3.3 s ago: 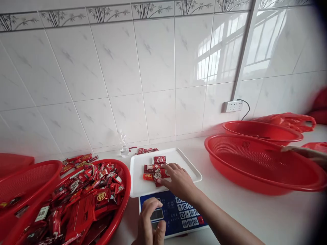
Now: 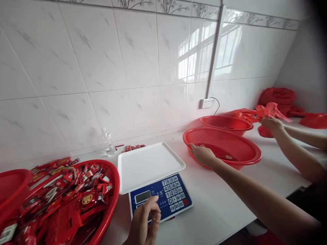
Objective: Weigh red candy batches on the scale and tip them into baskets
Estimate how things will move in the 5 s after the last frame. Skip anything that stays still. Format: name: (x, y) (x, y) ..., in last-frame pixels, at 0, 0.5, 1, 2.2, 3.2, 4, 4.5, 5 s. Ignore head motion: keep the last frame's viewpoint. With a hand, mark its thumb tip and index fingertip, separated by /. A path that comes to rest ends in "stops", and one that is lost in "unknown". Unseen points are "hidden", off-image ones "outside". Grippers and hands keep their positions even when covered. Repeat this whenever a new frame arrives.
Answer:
red and orange snack packet: hidden hidden hidden (132, 157) (149, 168) (149, 168) (157, 170) (160, 163)
red and orange snack packet: hidden hidden hidden hidden hidden (129, 158) (150, 161) (107, 180)
right hand: (189, 151)/(189, 146) (156, 164)/(156, 159) (162, 162)/(160, 160) (163, 161)/(159, 160) (157, 172)/(153, 170) (156, 175)/(152, 174) (160, 166)/(159, 167) (167, 160)/(164, 159)

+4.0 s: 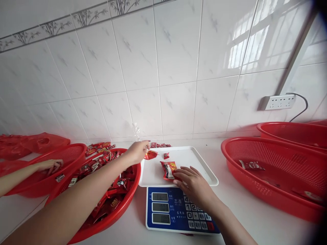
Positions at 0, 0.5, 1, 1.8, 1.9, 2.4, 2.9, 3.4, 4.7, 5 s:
red and orange snack packet: (169, 169) (178, 174) (183, 167) (183, 167) (183, 167) (183, 168) (182, 167) (182, 167) (180, 165) (180, 164)
red and orange snack packet: (150, 154) (171, 162) (129, 168) (129, 174) stops
bunch of small red candies: hidden hidden hidden hidden hidden hidden (128, 160) (159, 167) (165, 167) (165, 167)
left hand: (145, 152)/(149, 152) (174, 169)/(174, 157) (130, 157)/(138, 157) (123, 158)/(126, 155) (121, 155)/(124, 152) (125, 155)/(127, 154) (130, 161)/(128, 159) (160, 159)/(160, 155) (129, 160)/(130, 159) (126, 168)/(128, 165)
right hand: (175, 179)/(171, 177) (182, 172)/(180, 172) (191, 166)/(189, 165) (187, 167)/(185, 164) (187, 166)/(185, 164) (187, 167)/(185, 165) (187, 167)/(184, 165) (185, 168)/(182, 165) (184, 170)/(181, 165) (184, 171)/(181, 166)

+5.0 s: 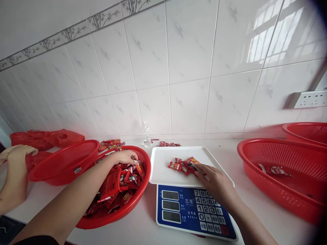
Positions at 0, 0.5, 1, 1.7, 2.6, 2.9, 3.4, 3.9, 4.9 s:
red and orange snack packet: (192, 164) (191, 164) (192, 164) (193, 163) (192, 170) (191, 163) (167, 139) (87, 136) hidden
tiny red candy: (178, 161) (178, 161) (178, 161) (185, 162) hidden hidden (165, 154) hidden hidden
bunch of small red candies: (175, 166) (175, 166) (175, 166) (181, 168) (187, 172) (177, 167) (161, 157) hidden hidden
small red and white candy packet: hidden (136, 162) (145, 149) (171, 172) hidden hidden hidden hidden hidden
left hand: (137, 165)/(138, 162) (138, 158)/(136, 159) (147, 152)/(146, 147) (187, 150)/(188, 151) (199, 180)/(194, 164) (195, 168)/(189, 163) (170, 138)/(168, 142) (90, 138)/(86, 136) (134, 178)/(137, 173)
right hand: (196, 171)/(193, 165) (196, 171)/(193, 166) (197, 171)/(193, 166) (203, 172)/(193, 167) (200, 166)/(195, 163) (201, 166)/(196, 163) (203, 166)/(200, 162) (199, 168)/(199, 164) (198, 167)/(196, 166)

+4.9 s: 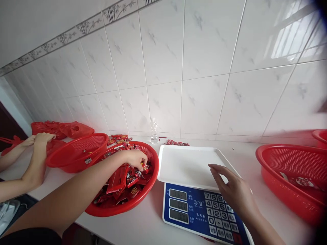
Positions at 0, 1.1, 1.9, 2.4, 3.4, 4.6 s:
puffy red snack packet: hidden hidden (143, 155) (147, 158) (204, 164) (199, 163)
left hand: (142, 173)/(145, 169) (142, 170)/(141, 168) (146, 160)/(148, 159) (146, 154)/(142, 157) (181, 160)/(184, 158) (144, 171)/(150, 163)
right hand: (211, 169)/(208, 167) (212, 169)/(207, 167) (211, 169)/(207, 168) (212, 169)/(207, 168) (210, 173)/(208, 178) (206, 174)/(200, 171)

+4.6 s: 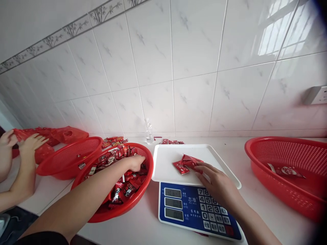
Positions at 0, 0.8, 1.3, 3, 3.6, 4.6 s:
long red candy packet: (181, 167) (181, 167) (181, 167) (181, 167) (181, 167) (173, 169)
dark red patterned candy packet: hidden hidden (136, 159) (175, 161) (175, 161) (184, 166)
left hand: (139, 173)/(145, 165) (143, 177)/(138, 174) (137, 160)/(136, 162) unknown
right hand: (197, 171)/(193, 169) (197, 172)/(193, 169) (197, 172)/(193, 169) (202, 168)/(199, 165) stops

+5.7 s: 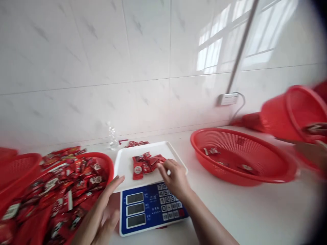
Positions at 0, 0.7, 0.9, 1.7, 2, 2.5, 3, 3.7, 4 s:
puffy red snack packet: (156, 161) (153, 162) (151, 163) (149, 163) (150, 164) (158, 159) (156, 161) (152, 165) (152, 165)
dark red patterned candy packet: (146, 167) (146, 167) (146, 167) (145, 169) (145, 169) (148, 168) (148, 168) (142, 206) (138, 208)
left hand: (118, 203)/(120, 177) (133, 220)/(140, 207) (136, 217)/(144, 210) (144, 224)/(151, 225) (143, 220)/(150, 223) (144, 221)/(150, 225) (142, 217)/(149, 220) (139, 205)/(146, 211) (131, 199)/(136, 212)
right hand: (160, 164)/(165, 175) (155, 168)/(157, 175) (157, 165)/(156, 168) (145, 168)/(145, 164) (148, 168)/(143, 171) (149, 172)/(146, 171) (151, 158)/(154, 167) (145, 207)/(145, 209) (141, 210)/(149, 217)

